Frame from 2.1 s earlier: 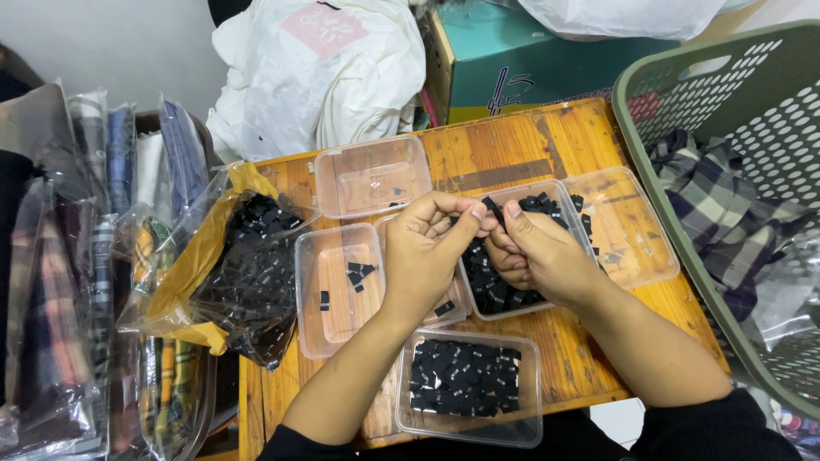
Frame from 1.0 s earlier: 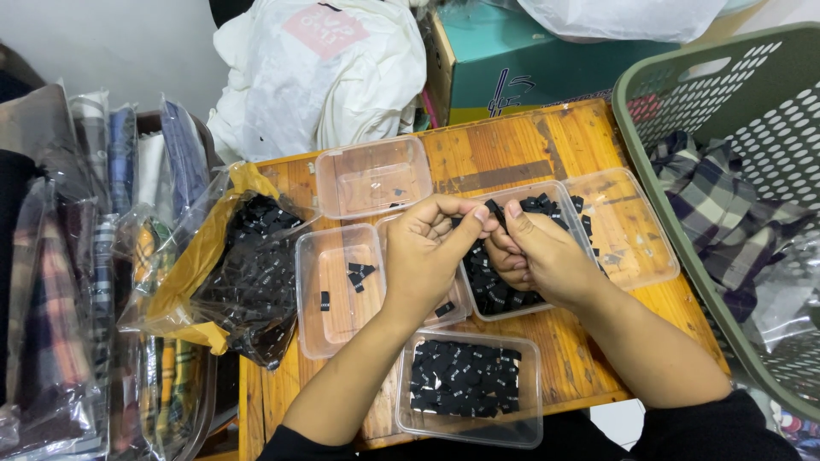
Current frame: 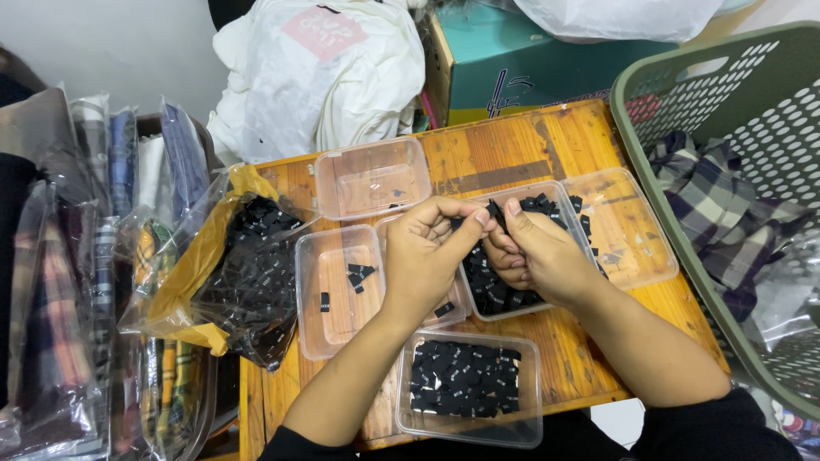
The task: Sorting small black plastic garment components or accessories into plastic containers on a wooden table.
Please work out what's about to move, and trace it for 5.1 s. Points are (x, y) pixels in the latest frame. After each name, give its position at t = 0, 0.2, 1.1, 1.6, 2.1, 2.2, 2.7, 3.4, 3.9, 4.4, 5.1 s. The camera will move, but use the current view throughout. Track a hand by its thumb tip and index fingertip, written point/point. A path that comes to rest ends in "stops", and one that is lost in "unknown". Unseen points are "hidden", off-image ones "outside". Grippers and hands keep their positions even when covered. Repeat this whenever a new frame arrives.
black thread snips: (501, 219) (501, 219) (549, 209) (551, 227) (556, 205) (554, 206) (554, 201) (554, 204) (547, 201) (502, 227) (496, 221)
right hand: (511, 192)/(511, 249) (511, 194)/(511, 250) (496, 217)/(499, 201) (502, 211)/(508, 207) (506, 218)/(505, 202) (501, 221)/(503, 208) (510, 212)/(506, 209) (507, 220)/(505, 211) (511, 211)/(506, 213) (507, 208)/(494, 252) (504, 201)/(503, 251)

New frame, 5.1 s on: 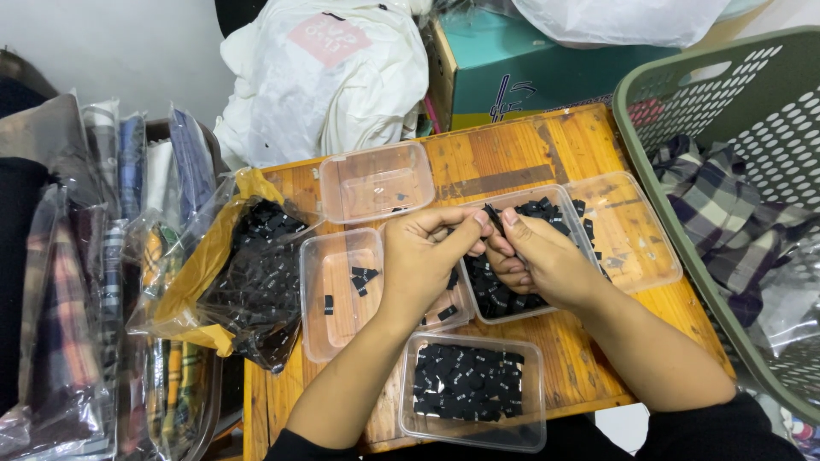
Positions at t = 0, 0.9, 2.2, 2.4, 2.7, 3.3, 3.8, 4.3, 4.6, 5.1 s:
black thread snips: (498, 224) (495, 222) (497, 222) (496, 222) (500, 226) (497, 222) (496, 222) (497, 221) (497, 221) (545, 202)
right hand: (507, 204)/(505, 253) (507, 206)/(506, 255) (508, 203)/(508, 254) (507, 203)/(508, 253) (510, 202)/(508, 252) (507, 204)/(508, 254) (509, 203)/(508, 253) (507, 202)/(508, 254) (508, 202)/(508, 254) (515, 201)/(502, 204)

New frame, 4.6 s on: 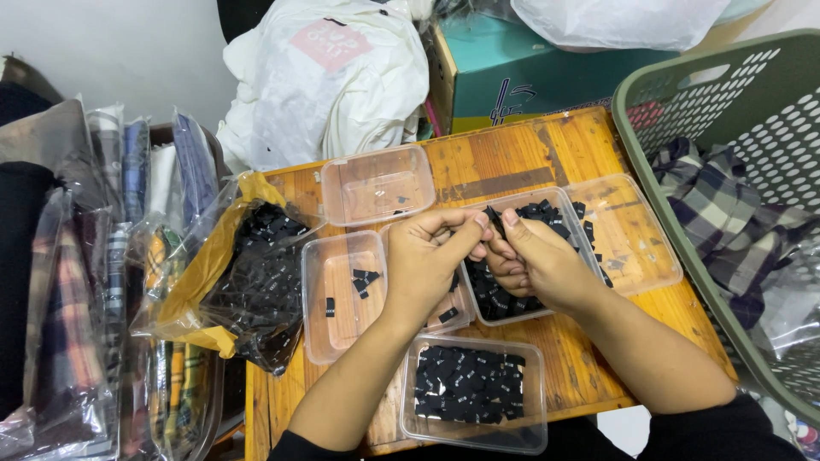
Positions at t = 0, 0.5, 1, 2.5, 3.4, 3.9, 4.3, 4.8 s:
black thread snips: (497, 223) (544, 204) (556, 202) (530, 219) (498, 222) (498, 222) (550, 204) (530, 214)
small black fabric label: (489, 213) (487, 209) (495, 218) (485, 209) (487, 210) (488, 211) (489, 214) (424, 221)
left hand: (483, 217)/(485, 210) (477, 211)/(484, 208) (485, 216)/(493, 218) (473, 208)/(480, 206) (475, 208)/(483, 203) (474, 209)/(481, 204) (477, 214)/(486, 213) (443, 218)/(465, 198)
right hand: (508, 205)/(508, 256) (514, 203)/(502, 206) (518, 202)/(505, 203) (533, 197)/(496, 225) (511, 201)/(504, 254) (512, 201)/(507, 256) (518, 206)/(505, 204) (489, 227)/(487, 222)

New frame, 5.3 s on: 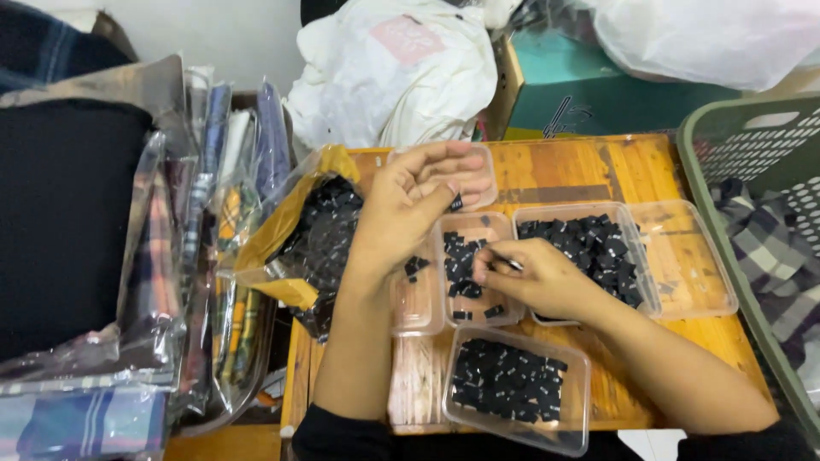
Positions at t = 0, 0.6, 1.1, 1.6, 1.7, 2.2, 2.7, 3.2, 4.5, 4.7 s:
black thread snips: (505, 260) (553, 217) (607, 184) (611, 197) (602, 199) (619, 202) (626, 201) (633, 204) (580, 217) (579, 217)
small black fabric label: (456, 202) (468, 191) (535, 186) (550, 197) (552, 201) (563, 200) (570, 206) (565, 199) (576, 205) (575, 205)
left hand: (454, 182)/(465, 142) (465, 170)/(476, 145) (535, 179)/(544, 156) (539, 180)/(550, 163) (547, 182)/(557, 166) (578, 210)/(568, 180) (571, 207)/(567, 196) (575, 204)/(566, 197) stops
right hand: (470, 278)/(475, 275) (506, 221)/(498, 211) (557, 191)/(554, 183) (561, 194)/(559, 189) (558, 208)/(559, 200) (575, 213)/(570, 207) (578, 202)/(572, 194) (596, 196)/(578, 199) (594, 195)/(587, 250) (593, 196)/(588, 251)

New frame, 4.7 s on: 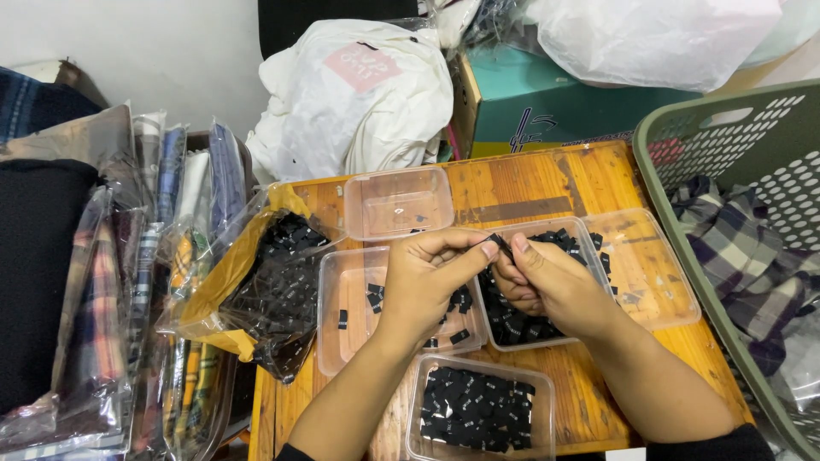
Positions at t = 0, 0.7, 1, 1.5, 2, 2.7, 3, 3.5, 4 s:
black thread snips: (506, 250) (558, 233) (561, 233) (562, 221) (548, 223) (529, 239) (518, 265) (531, 264) (537, 252)
left hand: (497, 246)/(490, 234) (490, 244)/(494, 235) (498, 254)/(500, 242) (487, 242)/(492, 234) (473, 252)/(476, 243) (367, 277)/(354, 272) (399, 272)/(383, 284) (447, 275)/(442, 276) (461, 285)/(459, 283)
right hand: (516, 228)/(519, 283) (525, 235)/(511, 223) (513, 244)/(513, 230) (527, 236)/(519, 228) (519, 230)/(511, 226) (509, 247)/(522, 246) (520, 289)/(517, 269) (529, 277)/(530, 278) (516, 265)/(520, 273)

